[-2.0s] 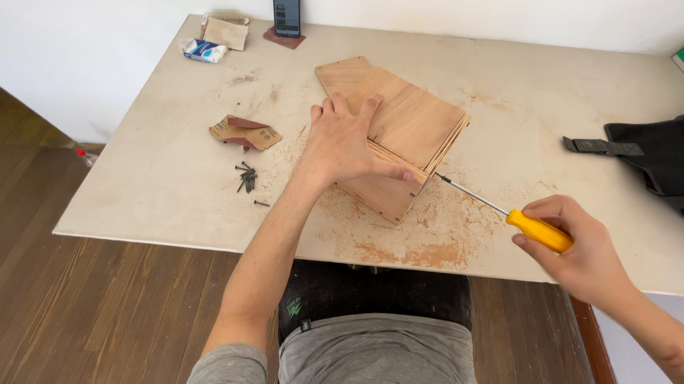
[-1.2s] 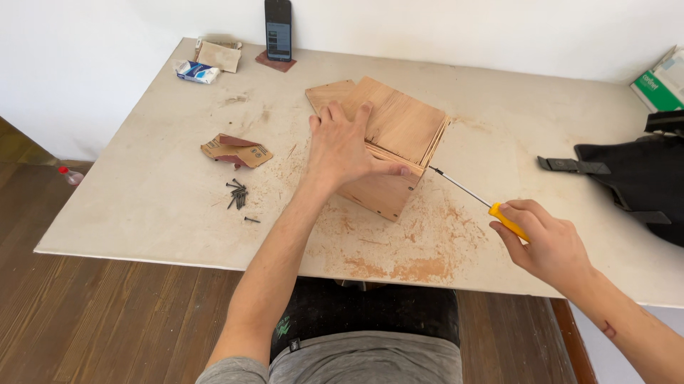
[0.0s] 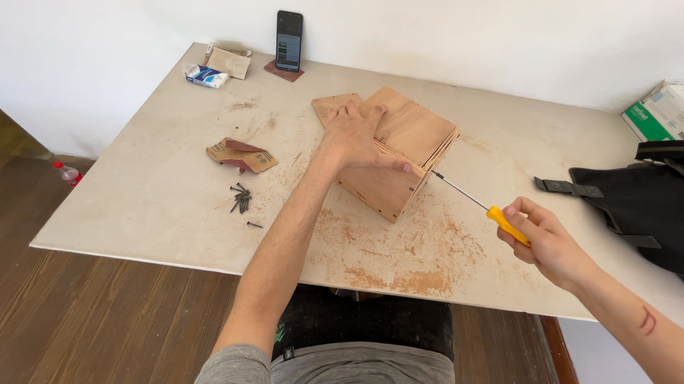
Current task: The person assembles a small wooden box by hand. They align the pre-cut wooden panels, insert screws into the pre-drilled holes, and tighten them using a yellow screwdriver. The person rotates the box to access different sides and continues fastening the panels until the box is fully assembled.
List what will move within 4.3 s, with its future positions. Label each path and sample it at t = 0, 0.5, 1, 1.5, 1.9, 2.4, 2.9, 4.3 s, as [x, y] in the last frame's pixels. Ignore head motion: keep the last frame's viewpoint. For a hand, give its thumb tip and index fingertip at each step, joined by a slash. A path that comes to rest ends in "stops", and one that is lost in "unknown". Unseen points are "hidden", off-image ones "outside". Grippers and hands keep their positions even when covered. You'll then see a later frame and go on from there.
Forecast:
left hand: [412, 169]/[383, 109] [412, 170]/[382, 111] [413, 169]/[383, 108] [410, 106]/[357, 97] [364, 107]/[356, 129] [348, 110]/[343, 125] [345, 119]/[346, 130] [350, 106]/[348, 132]
right hand: [505, 208]/[513, 228] [499, 225]/[507, 218] [499, 217]/[506, 214] [494, 227]/[504, 209] [490, 230]/[505, 216] [491, 226]/[504, 213] [496, 228]/[505, 222] [504, 219]/[513, 206]

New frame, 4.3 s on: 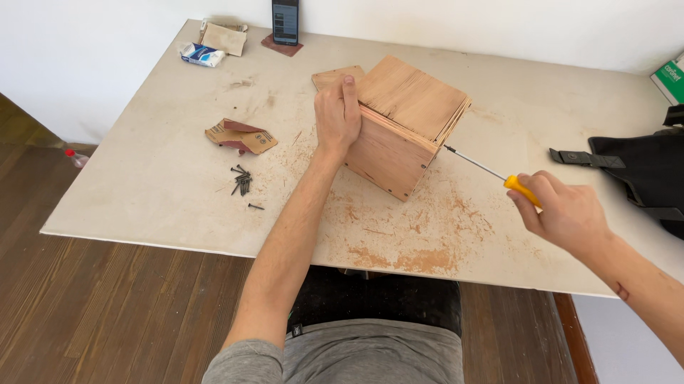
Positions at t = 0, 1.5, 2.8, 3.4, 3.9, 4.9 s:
yellow screwdriver: [510, 181] [516, 181] [523, 173] [519, 178] stops
left hand: [347, 77]/[347, 106] [352, 82]/[346, 110] [353, 85]/[349, 115] [353, 83]/[348, 116] [354, 82]/[349, 114] [388, 93]/[370, 76]
right hand: [514, 193]/[524, 180] [519, 188]/[526, 185] [525, 179]/[531, 169] [515, 180]/[534, 178] [521, 173]/[532, 176] [508, 184]/[531, 172]

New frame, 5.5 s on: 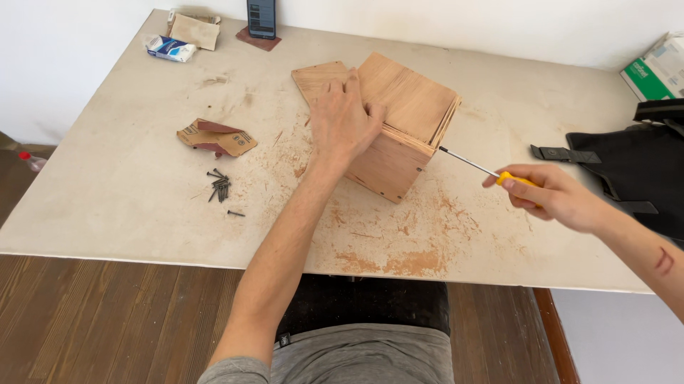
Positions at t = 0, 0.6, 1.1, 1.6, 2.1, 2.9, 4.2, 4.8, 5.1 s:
left hand: [373, 102]/[350, 70] [362, 100]/[353, 72] [365, 99]/[355, 74] [365, 103]/[354, 77] [367, 101]/[357, 73] [369, 102]/[353, 73] [362, 102]/[353, 82] [362, 102]/[352, 92] [360, 104]/[353, 94]
right hand: [504, 182]/[485, 192] [497, 188]/[505, 179] [494, 183]/[496, 198] [502, 168]/[494, 188] [504, 170]/[523, 188] [490, 191]/[513, 185] [499, 185]/[520, 189] [501, 177]/[522, 182] [494, 184]/[524, 189]

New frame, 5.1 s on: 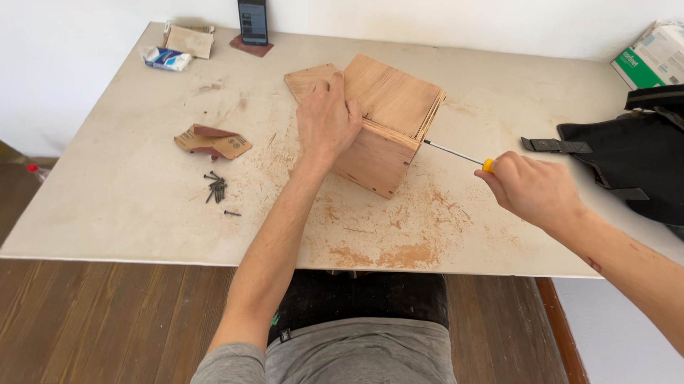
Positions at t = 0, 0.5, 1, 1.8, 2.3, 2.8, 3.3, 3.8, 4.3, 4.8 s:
yellow screwdriver: [487, 165] [486, 165] [466, 164] [466, 163] [460, 164] [459, 160] [450, 164] [430, 195] [405, 227] [405, 227]
left hand: [347, 101]/[339, 91] [345, 101]/[337, 92] [346, 102]/[339, 91] [346, 103]/[337, 91] [347, 104]/[338, 93] [346, 103]/[335, 84] [347, 96]/[334, 71] [366, 97]/[343, 81] [355, 138]/[338, 86] [362, 186]/[348, 161]
right hand: [482, 173]/[511, 176] [484, 165]/[502, 171] [477, 159]/[493, 182] [479, 158]/[502, 181] [480, 156]/[482, 176] [475, 157]/[495, 163] [469, 156]/[483, 172] [450, 188]/[450, 173] [408, 211]/[411, 184] [407, 161]/[421, 127]

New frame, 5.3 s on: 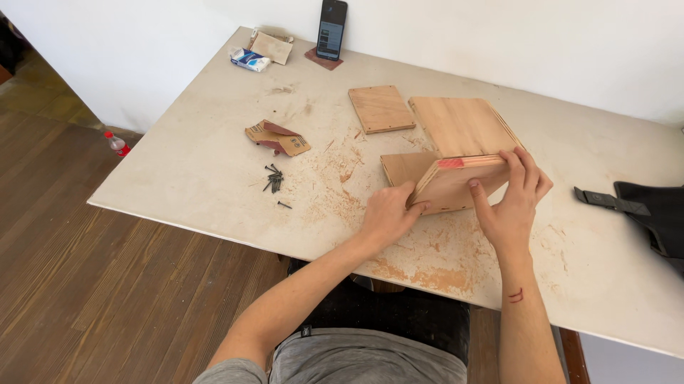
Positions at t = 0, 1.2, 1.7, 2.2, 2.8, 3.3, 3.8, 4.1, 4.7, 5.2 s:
plywood box: [457, 158] [444, 154] [425, 159] [448, 164] [451, 166] [450, 163] [458, 169] [458, 169] [454, 186] [453, 186]
square plywood panel: [382, 109] [382, 109] [382, 109] [382, 109] [382, 108] [383, 106] [372, 52] [456, 49] [467, 139] [468, 143]
left hand: [426, 204]/[412, 204] [454, 215]/[457, 208] [479, 192]/[474, 182] [492, 243]/[474, 200] [399, 126]/[374, 88] [401, 129]/[383, 82] [384, 58]/[336, 39] [447, 46]/[389, 43] [460, 130]/[417, 104] [447, 129]/[419, 100]
right hand: [472, 183]/[502, 153] [486, 136]/[487, 115] [450, 117]/[446, 103] [440, 120]/[446, 112] [471, 128]/[467, 105] [468, 126]/[466, 103] [510, 101]/[507, 88] [548, 91]/[538, 62] [517, 136]/[510, 112] [519, 141]/[517, 126]

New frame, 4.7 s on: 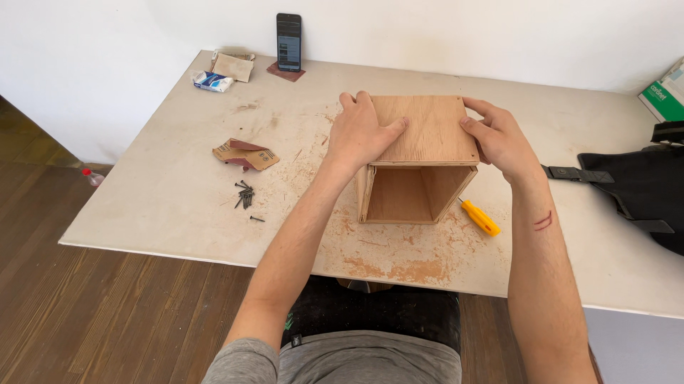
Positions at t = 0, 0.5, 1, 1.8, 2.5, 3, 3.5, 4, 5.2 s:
plywood box: [413, 177] [412, 177] [409, 177] [411, 160] [405, 155] [405, 155] [411, 155] [403, 170] [381, 166]
square plywood panel: [419, 130] [420, 134] [417, 136] [418, 132] [418, 133] [418, 133] [422, 130] [411, 135] [386, 196]
black screw: [256, 219] [256, 219] [256, 219] [256, 219] [288, 214] [407, 238] [398, 227] hidden hidden
left hand: [409, 123]/[368, 103] [398, 123]/[370, 99] [392, 122]/[374, 101] [380, 142]/[350, 113] [292, 222]/[300, 201] [407, 235]/[405, 234] [377, 112]/[378, 93] [387, 171]/[371, 135] [368, 211]/[343, 161]
right hand: [466, 122]/[458, 100] [469, 126]/[466, 112] [438, 168]/[466, 136] [462, 150]/[480, 127] [384, 272]/[380, 257] [407, 239]/[408, 227] [393, 227]/[389, 222] [459, 198]/[449, 205] [444, 120]/[437, 140]

